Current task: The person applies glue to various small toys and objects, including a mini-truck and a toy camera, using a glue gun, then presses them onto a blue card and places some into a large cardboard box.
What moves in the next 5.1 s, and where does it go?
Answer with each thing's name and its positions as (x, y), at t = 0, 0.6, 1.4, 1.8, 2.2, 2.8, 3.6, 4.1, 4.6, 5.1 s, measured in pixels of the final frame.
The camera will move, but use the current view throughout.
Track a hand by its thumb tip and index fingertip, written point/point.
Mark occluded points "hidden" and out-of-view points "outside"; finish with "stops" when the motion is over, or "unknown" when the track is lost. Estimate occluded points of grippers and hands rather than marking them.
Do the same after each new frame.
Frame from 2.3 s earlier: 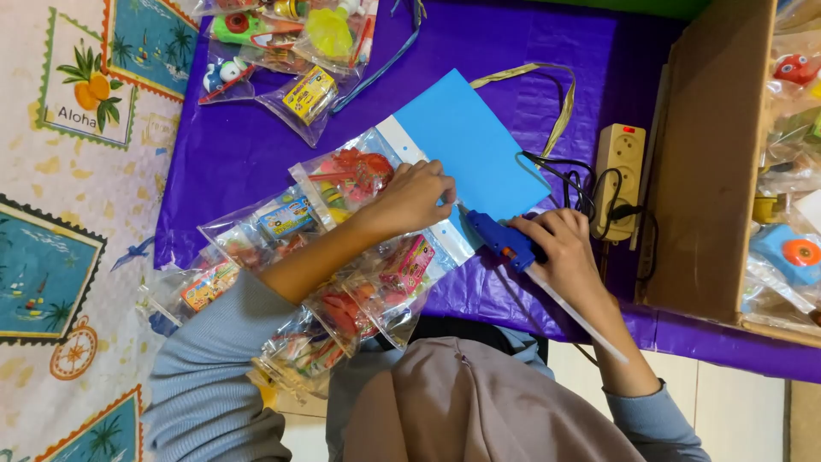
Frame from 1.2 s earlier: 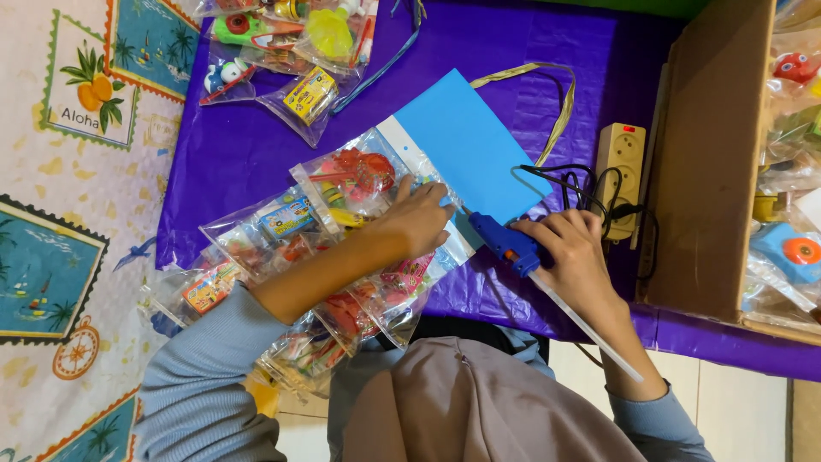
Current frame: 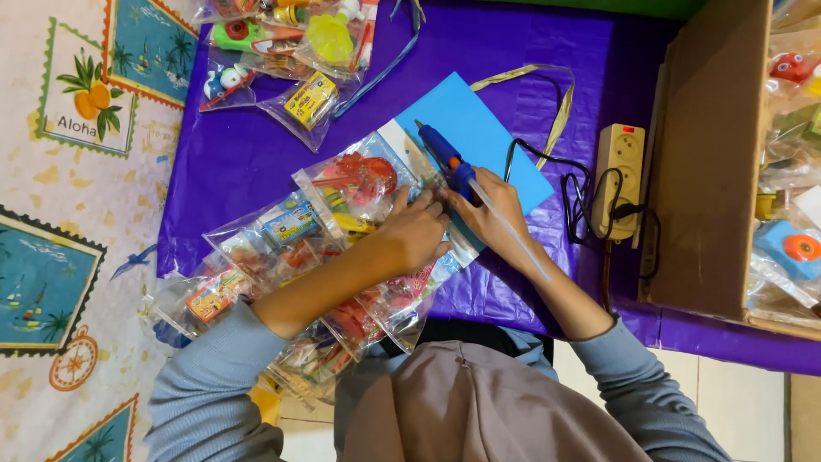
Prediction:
blue hot glue gun: (452, 164) (461, 158) (515, 155) (515, 186) (525, 188) (529, 188) (529, 184) (520, 180) (539, 185) (539, 185)
left hand: (451, 245)/(444, 220) (450, 243)/(445, 217) (451, 242)/(448, 211) (449, 244)/(459, 203) (452, 240)/(458, 206) (449, 256)/(449, 218) (432, 297)/(449, 263) (405, 281)/(419, 263) (432, 308)/(432, 263) (421, 216)/(420, 187)
right hand: (444, 191)/(459, 184) (445, 187)/(471, 193) (521, 178)/(522, 144) (546, 201)/(532, 163) (558, 203)/(545, 169) (557, 217)/(539, 173) (529, 221)/(526, 185) (525, 213)/(532, 173) (497, 230)/(494, 196) (459, 234)/(439, 202)

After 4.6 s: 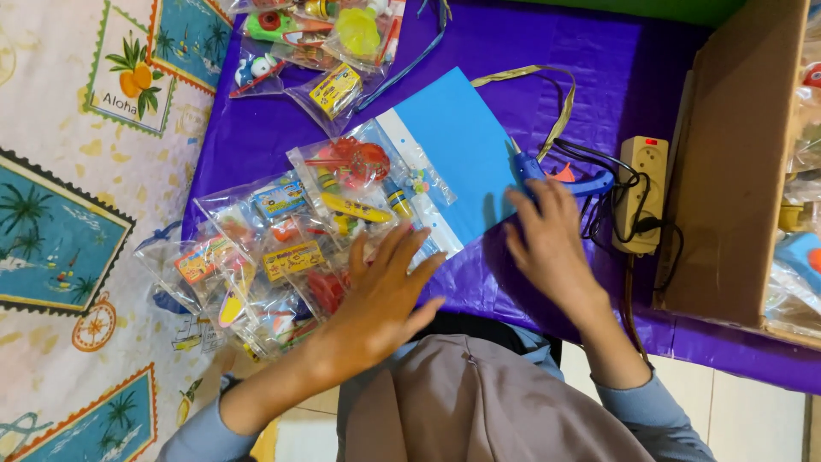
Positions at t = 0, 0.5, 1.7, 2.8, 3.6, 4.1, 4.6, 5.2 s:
left hand: (439, 300)/(442, 254) (434, 212)/(435, 184) (580, 174)/(593, 151) (463, 282)/(443, 260) (670, 260)/(735, 195) (737, 278)/(811, 205) (777, 273)/(804, 208) (739, 251)/(807, 207)
right hand: (509, 229)/(507, 194) (471, 231)/(453, 199) (562, 244)/(564, 197) (477, 285)/(448, 246) (651, 283)/(665, 229) (818, 295)/(814, 274) (816, 266)/(785, 248) (793, 252)/(748, 242)

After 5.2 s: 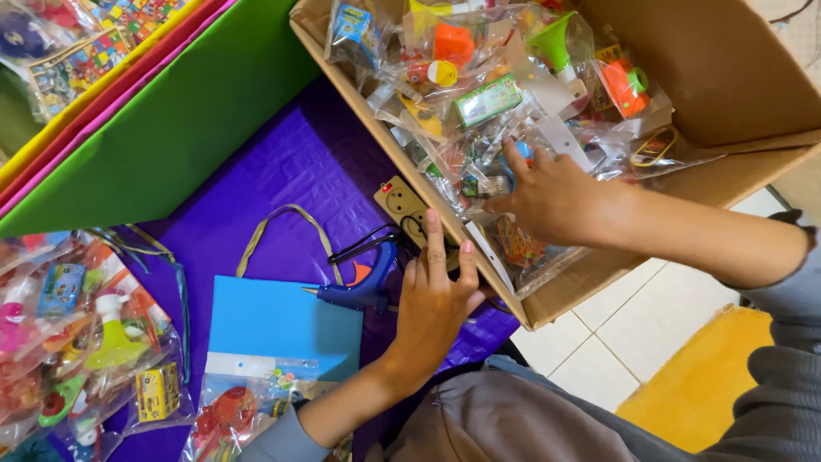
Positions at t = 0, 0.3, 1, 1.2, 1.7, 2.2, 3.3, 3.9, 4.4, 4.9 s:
mini toy truck in clear bag: (485, 185) (485, 185) (469, 195) (472, 206) (426, 337) outside (312, 457) (355, 389) (349, 381) (342, 406)
left hand: (479, 270)/(467, 244) (485, 277)/(467, 243) (483, 285)/(467, 247) (473, 294)/(469, 247) (370, 361)/(402, 321) outside outside (364, 438)/(335, 422) outside/(375, 431) (357, 446)/(337, 424)
right hand: (520, 207)/(497, 212) (520, 210)/(520, 203) (495, 225)/(476, 206) (475, 220)/(474, 202) (446, 373)/(425, 376) outside (333, 454)/(321, 452) (365, 387)/(334, 389) (349, 387)/(329, 390) (338, 401)/(332, 401)

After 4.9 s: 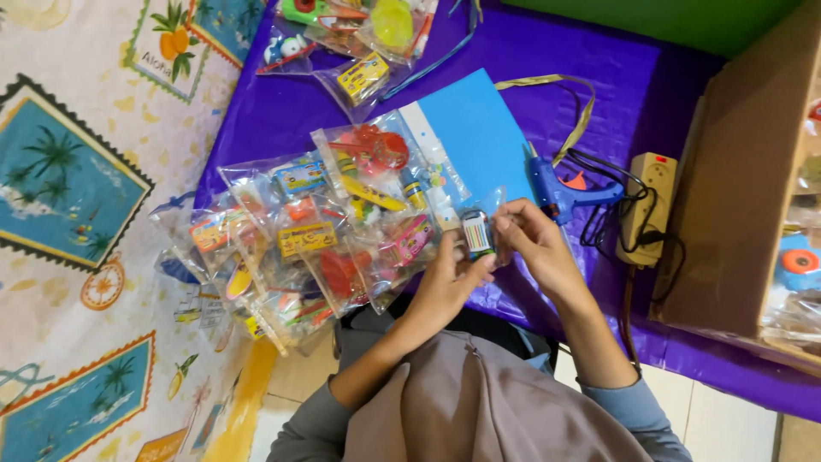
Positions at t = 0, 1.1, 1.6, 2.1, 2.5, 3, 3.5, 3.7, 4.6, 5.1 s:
blue hot glue gun: (559, 193) (559, 193) (559, 193) (559, 193) (559, 193) (559, 193) (551, 187) (548, 187) (526, 207) (513, 223)
mini toy truck in clear bag: (477, 234) (483, 237) (507, 218) (496, 241) (481, 249) (481, 257) (436, 252) stops
left hand: (492, 259)/(473, 235) (495, 265)/(474, 236) (497, 292)/(487, 247) (490, 268)/(453, 225) (477, 254)/(454, 200) (491, 236)/(479, 212) (433, 222)/(420, 198) (429, 221)/(415, 198) (428, 224)/(416, 202) (430, 226)/(419, 204)
right hand: (502, 221)/(495, 216) (506, 222)/(496, 217) (533, 212)/(526, 207) (519, 220)/(512, 215) (505, 240)/(498, 216) (505, 252)/(497, 228) (581, 220)/(567, 181) (581, 217)/(565, 171) (537, 235)/(532, 197) (513, 237)/(517, 212)

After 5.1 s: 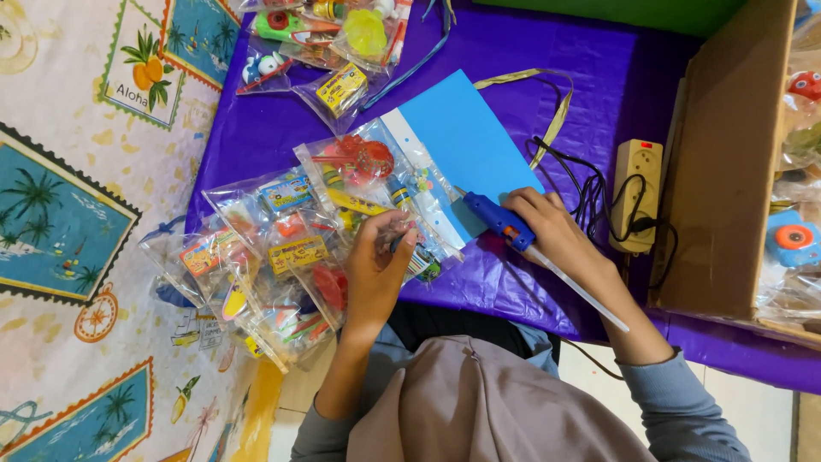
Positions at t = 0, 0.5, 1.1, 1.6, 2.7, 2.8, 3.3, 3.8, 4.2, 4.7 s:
right hand: (501, 236)/(504, 210) (496, 227)/(501, 205) (496, 222)/(499, 200) (497, 222)/(499, 199) (497, 221)/(499, 203) (497, 222)/(500, 203) (503, 226)/(505, 207) (497, 216)/(499, 198) (500, 223)/(502, 204) (502, 226)/(507, 213)

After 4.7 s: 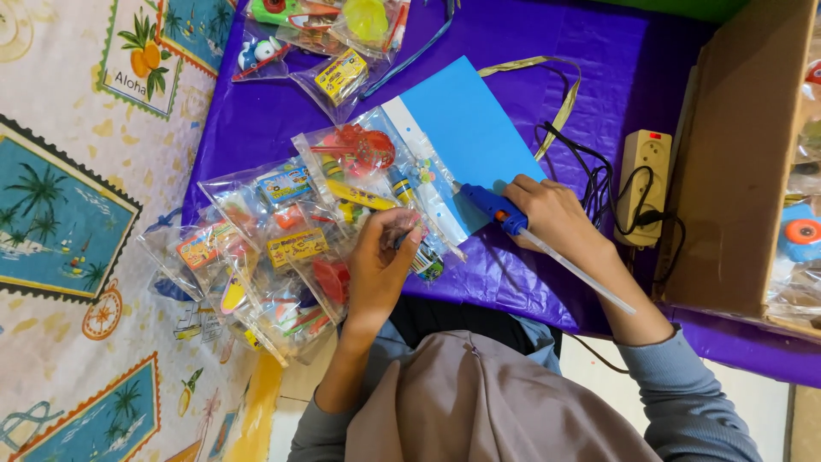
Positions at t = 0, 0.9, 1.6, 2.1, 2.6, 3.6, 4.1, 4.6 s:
blue hot glue gun: (496, 209) (495, 211) (497, 213) (499, 217) (498, 221) (492, 197) (538, 185) (522, 182)
mini toy truck in clear bag: (423, 258) (423, 260) (424, 261) (423, 261) (422, 260) (421, 257) (431, 234) (454, 216)
left hand: (416, 230)/(406, 207) (414, 233)/(404, 211) (414, 234)/(406, 211) (413, 233)/(405, 210) (415, 233)/(405, 210) (416, 230)/(406, 208) (439, 222)/(426, 192) (474, 207)/(466, 178)
right hand: (505, 218)/(510, 205) (499, 214)/(515, 211) (506, 214)/(518, 213) (507, 220)/(520, 218) (503, 223)/(518, 218) (488, 222)/(505, 213) (513, 207)/(530, 201) (482, 214)/(497, 203)

